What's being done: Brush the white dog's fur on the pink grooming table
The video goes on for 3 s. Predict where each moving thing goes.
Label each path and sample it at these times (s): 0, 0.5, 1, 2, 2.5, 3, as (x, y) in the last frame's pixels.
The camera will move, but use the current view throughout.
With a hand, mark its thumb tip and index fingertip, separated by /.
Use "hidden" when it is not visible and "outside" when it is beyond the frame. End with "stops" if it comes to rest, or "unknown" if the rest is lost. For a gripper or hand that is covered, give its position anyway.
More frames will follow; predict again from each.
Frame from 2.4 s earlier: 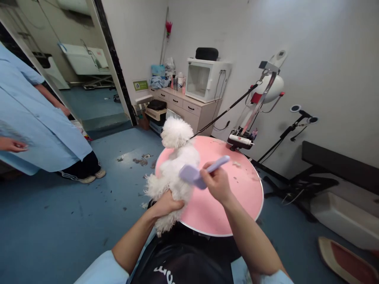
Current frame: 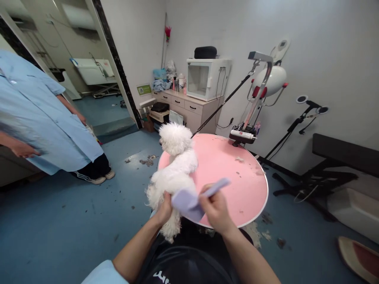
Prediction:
lavender slicker brush: (198, 201) (226, 185) (231, 185) (219, 190) (206, 196) (200, 202)
left hand: (168, 187)/(183, 190) (176, 188)/(184, 192) (186, 195)/(188, 194) (191, 217)/(193, 210) (192, 217)/(195, 210) (195, 216)/(198, 206)
right hand: (206, 185)/(207, 186) (214, 183)/(216, 184) (219, 184)/(220, 186) (210, 193)/(211, 192) (209, 193)/(212, 194) (211, 185)/(213, 187)

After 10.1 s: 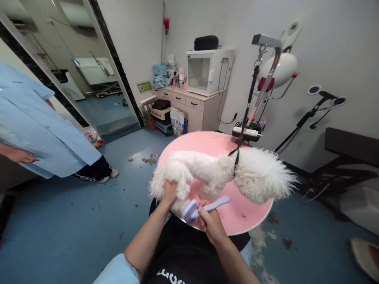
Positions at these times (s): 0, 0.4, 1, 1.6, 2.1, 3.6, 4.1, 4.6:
lavender slicker brush: (203, 209) (211, 184) (229, 187) (229, 192) (231, 195) (220, 207) (231, 204) (226, 200)
fluffy white dog: (210, 171) (214, 167) (207, 170) (205, 169) (209, 170) (212, 172) (204, 172) (195, 171)
right hand: (198, 203)/(199, 208) (214, 184)/(212, 184) (218, 186)/(217, 186) (213, 187)/(214, 186) (217, 192)/(217, 192) (214, 201)/(214, 201) (216, 200)/(214, 200) (211, 198)/(211, 198)

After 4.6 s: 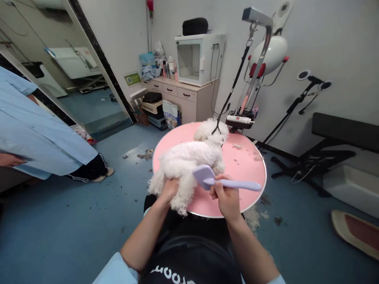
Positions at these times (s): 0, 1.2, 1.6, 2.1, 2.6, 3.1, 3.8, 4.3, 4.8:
lavender slicker brush: (221, 182) (207, 246) (221, 209) (250, 196) (258, 189) (264, 192) (232, 194) (230, 195) (226, 195)
fluffy white dog: (191, 159) (192, 157) (184, 162) (183, 160) (186, 159) (187, 159) (184, 158) stops
left hand: (185, 174)/(185, 172) (204, 198)/(204, 208) (206, 211)/(206, 210) (203, 210)/(207, 197) (205, 209)/(208, 200) (202, 210)/(201, 196) (200, 206)/(206, 199) stops
right hand: (206, 182)/(207, 182) (210, 227)/(201, 238) (218, 218)/(219, 205) (223, 195)/(229, 187) (223, 192)/(230, 186) (235, 195)/(241, 191) (228, 197)/(233, 193) (229, 199)/(234, 194) (227, 198)/(231, 192)

